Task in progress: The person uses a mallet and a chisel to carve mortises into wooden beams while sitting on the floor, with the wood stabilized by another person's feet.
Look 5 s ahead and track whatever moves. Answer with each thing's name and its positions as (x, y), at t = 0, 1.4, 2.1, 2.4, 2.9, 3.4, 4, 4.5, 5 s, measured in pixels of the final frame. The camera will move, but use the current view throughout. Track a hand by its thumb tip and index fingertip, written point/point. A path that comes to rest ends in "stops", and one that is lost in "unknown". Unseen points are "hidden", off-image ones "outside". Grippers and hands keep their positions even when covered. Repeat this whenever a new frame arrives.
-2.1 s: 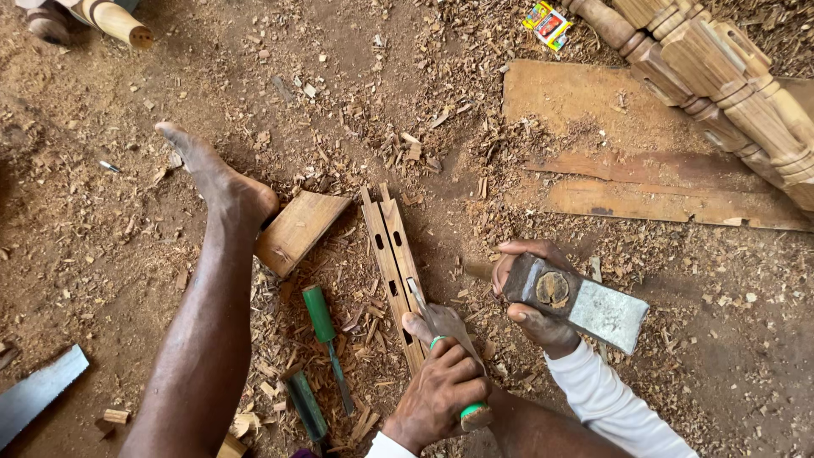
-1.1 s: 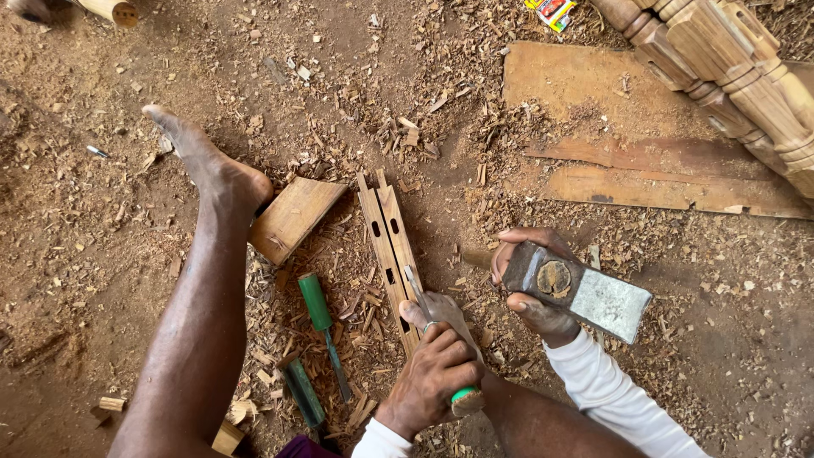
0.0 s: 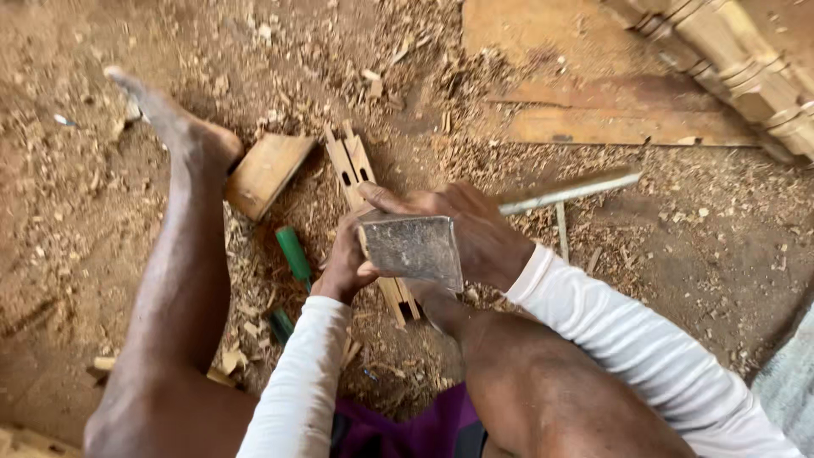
heavy metal hammer with wooden handle: (413, 247) (466, 220) (507, 248) (509, 245) (497, 229) (498, 226) (478, 224) (396, 172) (489, 168)
chisel with bright green handle: hidden (349, 185) (341, 150) (306, 117) (324, 171) (336, 193) (359, 180) (353, 165) (348, 150)
left hand: (393, 234)/(393, 213) (371, 176)/(367, 174) (311, 94)/(337, 119) (296, 58)/(320, 81) (360, 150)/(341, 140) (366, 169)/(357, 177) (388, 164)/(379, 168) (402, 209)/(369, 182) (369, 127)/(364, 135)
right hand: (389, 256)/(370, 187) (406, 244)/(409, 168) (386, 273)/(381, 266) (378, 263)/(389, 256) (440, 248)/(447, 181) (444, 249)/(450, 180) (420, 244)/(431, 172) (366, 230)/(364, 166) (428, 190)/(437, 133)

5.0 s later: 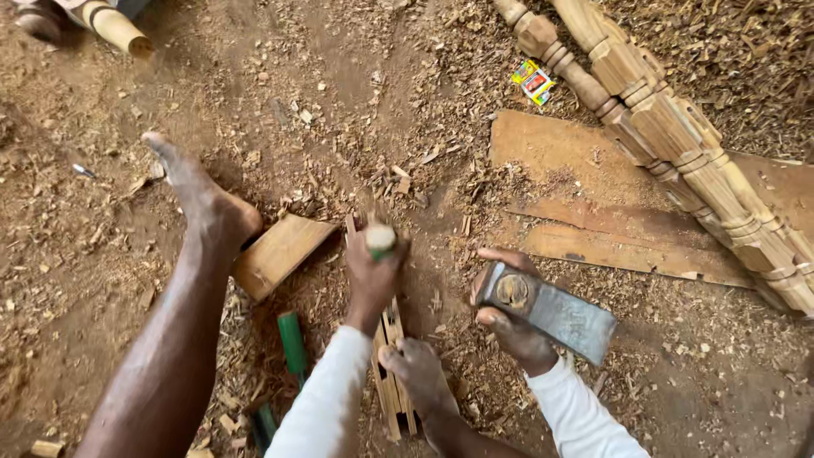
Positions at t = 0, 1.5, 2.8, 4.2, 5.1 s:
heavy metal hammer with wooden handle: (535, 303) (566, 339) (555, 364) (582, 309) (578, 279)
chisel with bright green handle: (380, 249) (397, 286) (394, 305) (404, 281) (392, 320)
left hand: (404, 230)/(397, 236) (436, 283)/(417, 280) (424, 301)/(419, 300) (445, 279)/(428, 275) (428, 305)/(412, 316)
right hand: (474, 317)/(482, 258) (518, 347)/(520, 284) (411, 354)/(424, 281) (535, 326)/(528, 272) (544, 294)/(529, 247)

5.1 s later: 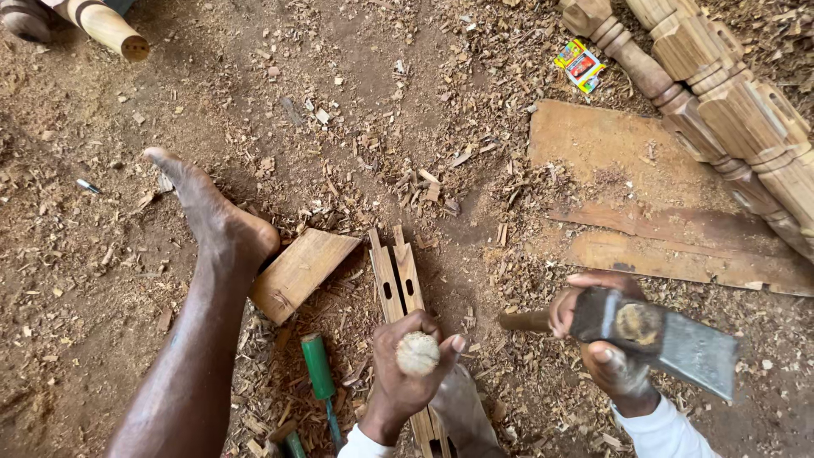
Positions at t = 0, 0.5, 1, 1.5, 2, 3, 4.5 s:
heavy metal hammer with wooden handle: (646, 329) (476, 443) (474, 433) (562, 354) (582, 327) (464, 389) (588, 381)
chisel with bright green handle: (417, 355) (411, 364) (403, 375) (395, 387) (389, 370) hidden (384, 354)
left hand: (457, 339)/(439, 349) (394, 348)/(420, 359) (381, 344)/(390, 341) (438, 368)/(418, 362) (427, 351)/(417, 364) (137, 160)/(167, 192) (142, 151)/(179, 195)
right hand: (604, 350)/(580, 279) (442, 444)/(419, 355) (431, 417)/(407, 351) (500, 393)/(487, 316) (528, 357)/(503, 283) (424, 451)/(417, 357) (520, 412)/(507, 313)

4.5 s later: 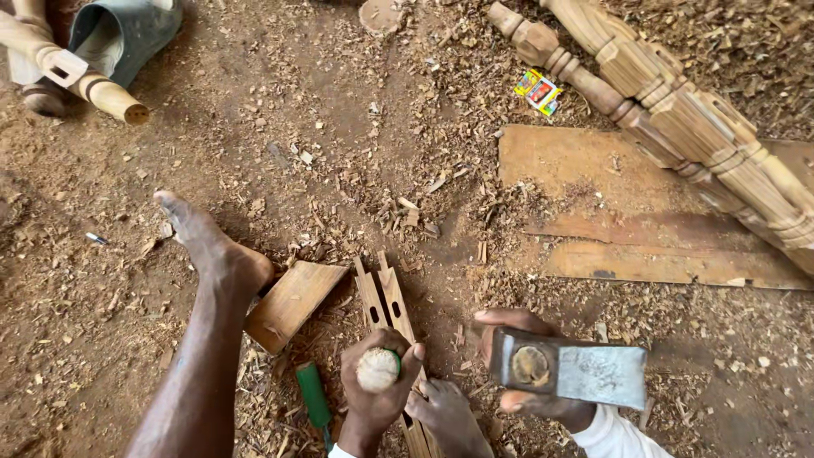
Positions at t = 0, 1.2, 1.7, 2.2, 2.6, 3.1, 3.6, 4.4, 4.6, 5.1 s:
heavy metal hammer with wooden handle: (556, 369) (523, 430) (558, 372) (535, 383) (525, 425) (473, 439) (482, 449) (537, 382) (533, 378) (547, 375)
chisel with bright green handle: (382, 369) (387, 357) (392, 344) (375, 387) (389, 384) hidden hidden (372, 272) (374, 274) (371, 264)
left hand: (157, 198)/(189, 235) (417, 346)/(403, 345) (412, 345)/(388, 324) (410, 373)/(402, 371) (425, 371)/(417, 370) (439, 376)/(429, 342) (428, 367)/(415, 332) (394, 255)/(387, 259) (377, 255)/(388, 264) (363, 240)/(380, 231)
right hand: (498, 403)/(483, 315) (434, 446)/(420, 379) (497, 390)/(488, 318) (477, 398)/(478, 326) (448, 429)/(456, 342) (422, 443)/(410, 371) (412, 443)/(412, 387) (471, 394)/(478, 311) (475, 397)/(478, 310) (489, 394)/(493, 309)

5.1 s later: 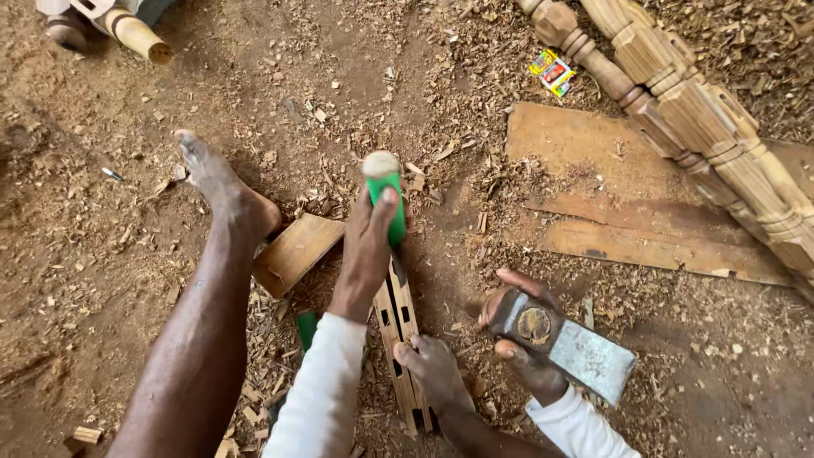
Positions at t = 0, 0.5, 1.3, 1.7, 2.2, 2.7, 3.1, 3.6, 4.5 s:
heavy metal hammer with wooden handle: (552, 336) (556, 341) (563, 329) (577, 344) (571, 336) (570, 335) (592, 356) stops
chisel with bright green handle: (390, 221) (378, 290) (392, 270) (388, 231) (338, 308) (340, 318) (355, 328) (338, 313) (360, 329)
chisel with dark green handle: (308, 331) (308, 331) (308, 331) (308, 331) (308, 331) (308, 331) (308, 331) (309, 326) (311, 313)
left hand: (388, 194)/(400, 193) (416, 274)/(400, 280) (420, 253)/(413, 264) (421, 219)/(417, 238) (388, 293)/(376, 288) (378, 298)/(364, 298) (391, 311)/(381, 311) (363, 292)/(351, 294) (337, 299)/(329, 297)
right hand: (496, 348)/(505, 274) (501, 352)/(506, 277) (518, 344)/(514, 271) (530, 357)/(529, 282) (525, 353)/(525, 278) (526, 353)/(523, 278) (400, 343)/(420, 341) (402, 344)/(422, 340) (437, 352)/(428, 330)

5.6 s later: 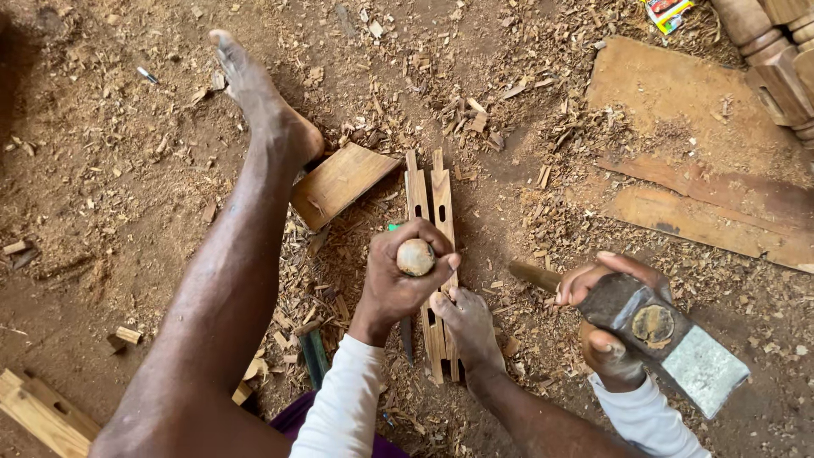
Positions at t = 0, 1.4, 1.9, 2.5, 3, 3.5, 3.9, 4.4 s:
heavy metal hammer with wooden handle: (656, 332) (649, 327) (648, 326) (646, 327) (608, 320) (548, 325) (572, 326) (591, 291)
chisel with dark green handle: (416, 261) (448, 252) (452, 252) (450, 253) (456, 262) (447, 263) stops
left hand: (458, 259)/(442, 260) (495, 267)/(482, 241) (496, 269)/(484, 242) (495, 269)/(483, 242) (486, 280)/(484, 231) (468, 280)/(484, 241) (464, 275)/(465, 242) (484, 280)/(469, 258)
right hand: (603, 346)/(612, 257) (606, 340)/(612, 258) (604, 338)/(612, 257) (601, 339)/(611, 257) (565, 327)/(582, 243) (454, 305)/(463, 240) (453, 317)/(452, 257) (526, 299)/(535, 222)

